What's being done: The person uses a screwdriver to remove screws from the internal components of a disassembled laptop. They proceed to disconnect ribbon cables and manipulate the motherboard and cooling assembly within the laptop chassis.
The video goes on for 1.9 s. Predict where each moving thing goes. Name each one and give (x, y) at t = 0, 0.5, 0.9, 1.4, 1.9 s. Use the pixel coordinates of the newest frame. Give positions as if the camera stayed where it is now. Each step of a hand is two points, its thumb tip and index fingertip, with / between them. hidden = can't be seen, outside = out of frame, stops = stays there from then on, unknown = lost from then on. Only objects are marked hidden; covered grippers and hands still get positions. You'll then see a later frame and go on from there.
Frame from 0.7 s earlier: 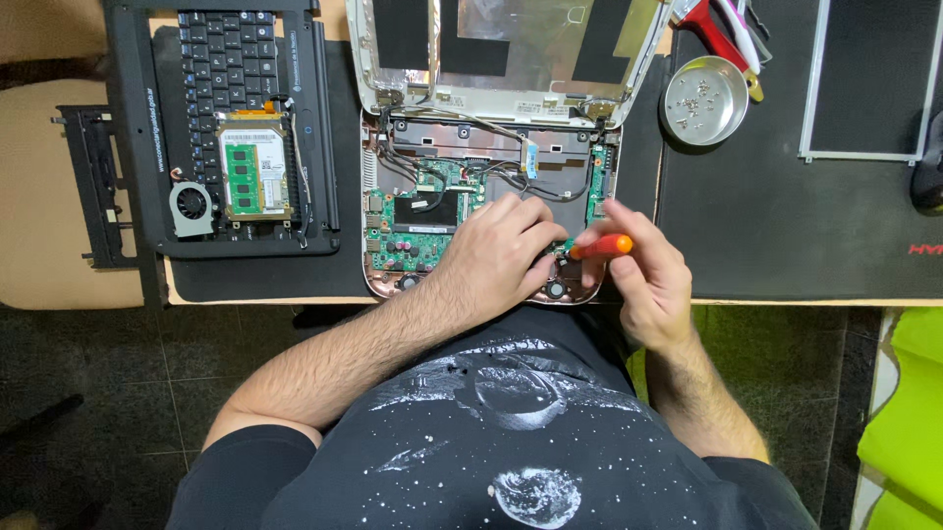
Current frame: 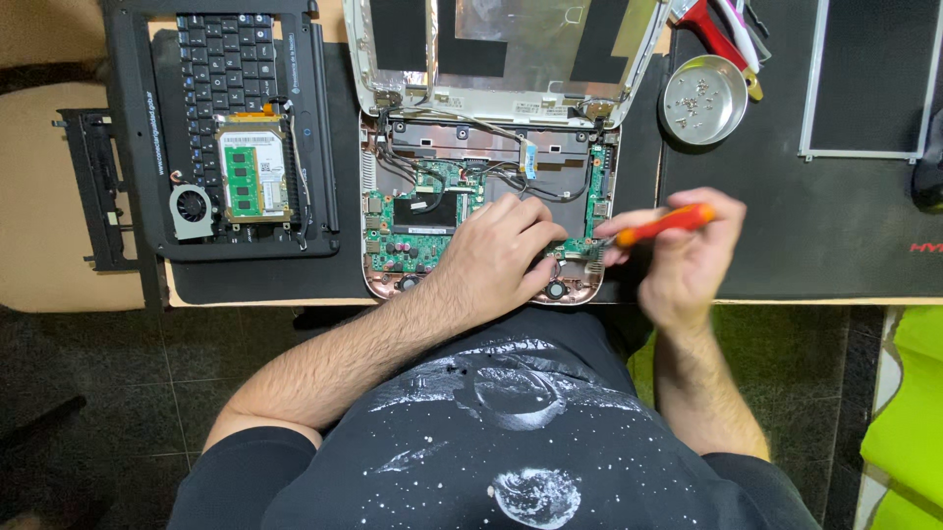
red and orange screwdriver: (659, 227) (837, 111) (714, 111) (660, 127) (657, 129)
right hand: (681, 233)/(677, 200) (795, 95)/(813, 97) (668, 127)/(729, 67) (633, 124)/(664, 95) (627, 129)/(659, 102)

